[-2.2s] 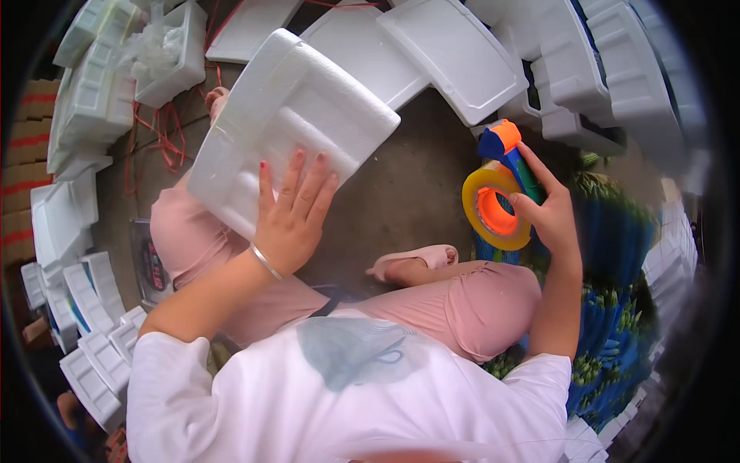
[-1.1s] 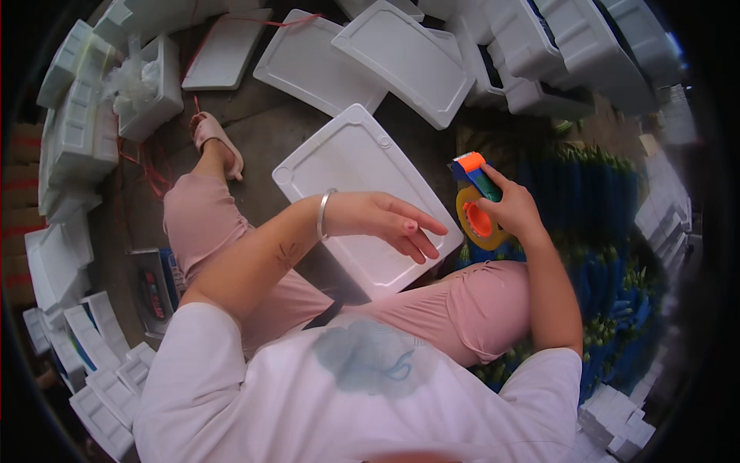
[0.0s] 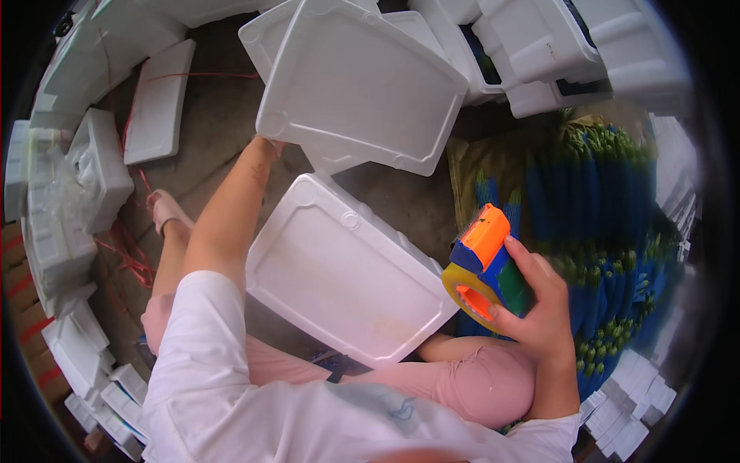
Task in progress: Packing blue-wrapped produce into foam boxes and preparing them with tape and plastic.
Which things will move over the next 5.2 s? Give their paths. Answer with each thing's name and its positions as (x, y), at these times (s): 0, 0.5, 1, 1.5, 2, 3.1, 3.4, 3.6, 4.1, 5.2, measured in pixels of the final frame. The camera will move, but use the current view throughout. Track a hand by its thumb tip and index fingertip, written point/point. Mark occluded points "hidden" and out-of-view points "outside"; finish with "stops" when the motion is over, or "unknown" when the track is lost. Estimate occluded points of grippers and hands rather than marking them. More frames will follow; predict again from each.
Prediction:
white foam box with taped lid: (347, 272) (347, 272) (347, 272) (347, 272) (347, 272) (391, 320) (385, 319) (398, 332) (399, 328) (413, 408)
orange and blue tape dispenser with yellow roll: (486, 272) (489, 268) (491, 273) (496, 272) (500, 278) (562, 431) (571, 426) (602, 410) (529, 436) (503, 436)
white foam lid: (361, 83) (388, 60) (415, 66) (456, 80) (387, 21) (499, 312) stops
white foam lid: (272, 46) (251, 20) (361, 115) stops
left hand: (283, 94)/(290, 95) (271, 89)/(285, 83) (317, 121)/(328, 123) (301, 91)/(320, 80) (276, 24)/(280, 32) (405, 252)/(429, 216) (394, 243)/(419, 210) (395, 234)/(413, 197) (385, 216)/(372, 177) (370, 226)/(350, 190)
right hand: (498, 307)/(509, 241) (499, 308)/(514, 240) (501, 316)/(515, 249) (502, 319)/(519, 249) (504, 320)/(525, 256) (544, 435)/(587, 423) (554, 438)/(597, 411) (587, 422)/(634, 393) (543, 446)/(552, 420) (514, 450)/(536, 415)

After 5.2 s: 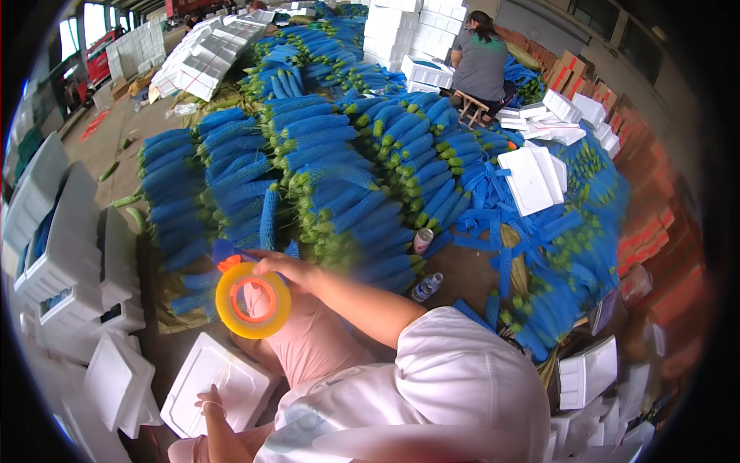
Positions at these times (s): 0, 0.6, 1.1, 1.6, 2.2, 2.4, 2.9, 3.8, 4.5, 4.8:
white foam box with taped lid: (220, 388) (215, 376) (215, 376) (210, 379) (209, 388) (209, 388) (214, 393) (213, 389) (217, 413) (219, 409)
orange and blue tape dispenser with yellow roll: (249, 292) (256, 290) (258, 292) (250, 295) (251, 294) (238, 300) (243, 300) (232, 307) (216, 336) (194, 360)
white foam lid: (113, 380) (112, 368) (111, 354) (106, 367) (114, 373) (106, 390) (110, 383) stops
left hand: (212, 387)/(197, 397) (148, 337)/(138, 338) (127, 333)/(121, 326) (215, 372)/(195, 359) (93, 361)/(90, 361) (147, 372)/(140, 367) (264, 379)/(238, 351) (270, 377)/(263, 361) (260, 389)/(234, 365) (203, 421)/(180, 425)
right hand: (255, 271)/(235, 258) (258, 270)/(240, 257) (265, 265)/(249, 253) (256, 272)/(239, 257) (254, 273)/(237, 256) (245, 277)/(227, 259) (246, 280)/(227, 260) (245, 285)/(224, 263) (221, 317)/(198, 292) (200, 354)/(174, 316)

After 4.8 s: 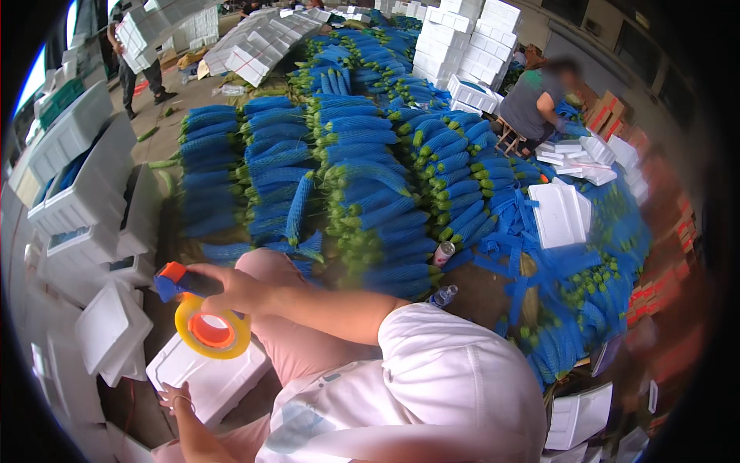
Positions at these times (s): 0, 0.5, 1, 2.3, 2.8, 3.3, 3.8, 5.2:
white foam box with taped lid: (210, 370) (168, 353) (188, 360) (203, 360) (185, 370) (165, 405) (157, 414) (153, 428)
orange and blue tape dispenser with yellow roll: (202, 313) (166, 310) (175, 310) (206, 339) (216, 370) (209, 364) (211, 347) (217, 340)
left hand: (188, 384)/(164, 382) (261, 374)/(263, 379) (302, 374)/(305, 381) (191, 412)/(199, 421) (189, 415)/(192, 415) (230, 416)/(237, 429) (185, 405)/(181, 409) (194, 393)/(175, 382)
right hand: (211, 307)/(194, 267) (177, 312)/(149, 276) (187, 318)/(163, 290) (224, 351)/(195, 322) (237, 371)/(203, 361) (229, 361)/(188, 355) (228, 357)/(195, 334) (232, 334)/(189, 320)

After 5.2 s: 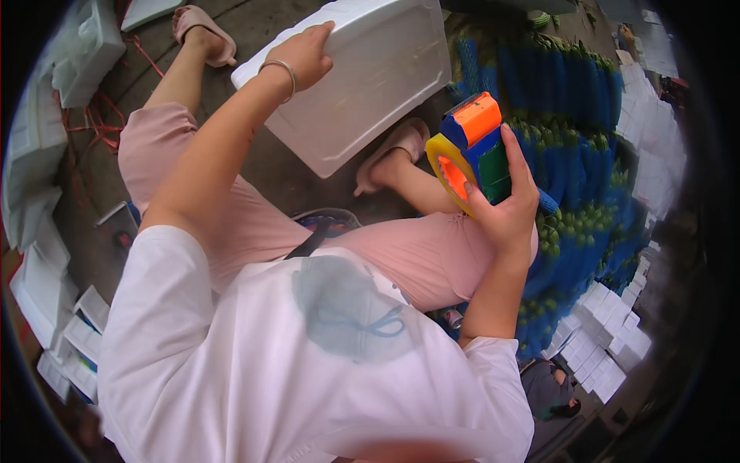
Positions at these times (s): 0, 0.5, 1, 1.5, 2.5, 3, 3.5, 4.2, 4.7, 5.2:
white foam box with taped lid: (358, 81) (326, 67) (313, 77) (323, 62) (339, 68) (368, 89) (353, 84) (317, 58) (325, 51) (321, 53)
orange and blue tape dispenser with yellow roll: (468, 156) (401, 121) (360, 128) (365, 119) (517, 133) (504, 123) (482, 127) (521, 188) (528, 180) (510, 148)
left hand: (322, 57)/(330, 24) (288, 19)/(274, 14) (283, 22)/(263, 17) (288, 12)/(268, 17) (299, 32)/(293, 24) (385, 144)/(397, 97) (343, 91)/(345, 49) (319, 105)/(333, 68) (308, 102)/(321, 63) (320, 102)/(334, 72)
right hand: (475, 180)/(507, 126) (407, 116)/(439, 105) (363, 117)/(387, 120) (368, 111)/(394, 109) (536, 149)/(568, 129) (513, 143)/(560, 109) (488, 146)/(534, 103) (544, 178)/(587, 158) (532, 186)/(571, 164) (506, 167)/(545, 135)

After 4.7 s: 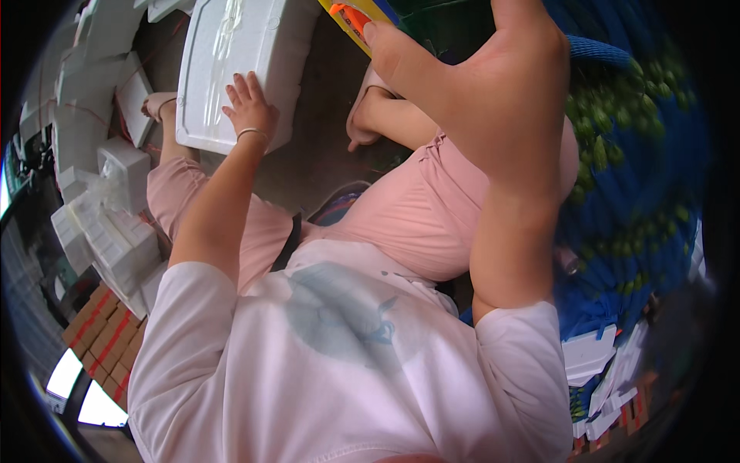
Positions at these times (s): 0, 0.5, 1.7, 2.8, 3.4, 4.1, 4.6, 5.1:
white foam box with taped lid: (243, 64) (243, 67) (256, 67) (263, 63) (274, 53) (286, 85) (280, 92) (273, 89)
orange and blue tape dispenser with yellow roll: (387, 17) (296, 17) (290, 43) (262, 54) outside (373, 6) outside outside
left hand: (269, 106)/(249, 73) (276, 100)/(262, 71) (214, 83)/(201, 78) (256, 111)/(238, 73) (223, 31)/(213, 39) (239, 61)/(228, 64) (231, 40)/(218, 33) outside
right hand: (409, 19)/outside (321, 43)/outside (305, 63)/outside (305, 80)/(238, 3) outside (370, 8)/outside (365, 3)/outside outside

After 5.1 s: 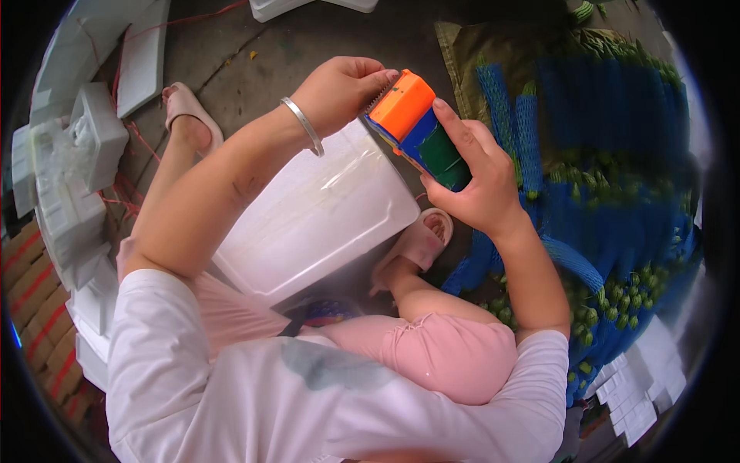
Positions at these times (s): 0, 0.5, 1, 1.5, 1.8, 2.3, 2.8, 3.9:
white foam box with taped lid: (312, 214) (312, 214) (312, 214) (321, 198) (348, 207) (354, 222) (339, 211) (317, 165)
orange and blue tape dispenser with yellow roll: (416, 130) (427, 147) (424, 145) (434, 172) (437, 174) (451, 266) (429, 255) (367, 259)
left hand: (400, 70)/(396, 84) (297, 71)/(284, 77) (287, 65)/(275, 67) (288, 116)/(284, 111) (348, 149)/(359, 108) (349, 143)/(357, 102) (329, 123)/(336, 88) (357, 66)/(359, 33)
right hand: (434, 177)/(441, 101) (440, 135)/(416, 105) (434, 132)/(408, 105) (439, 159)/(412, 135) (450, 166)/(426, 135) (467, 265)/(454, 224) (442, 248)/(428, 214) (376, 259)/(368, 219)

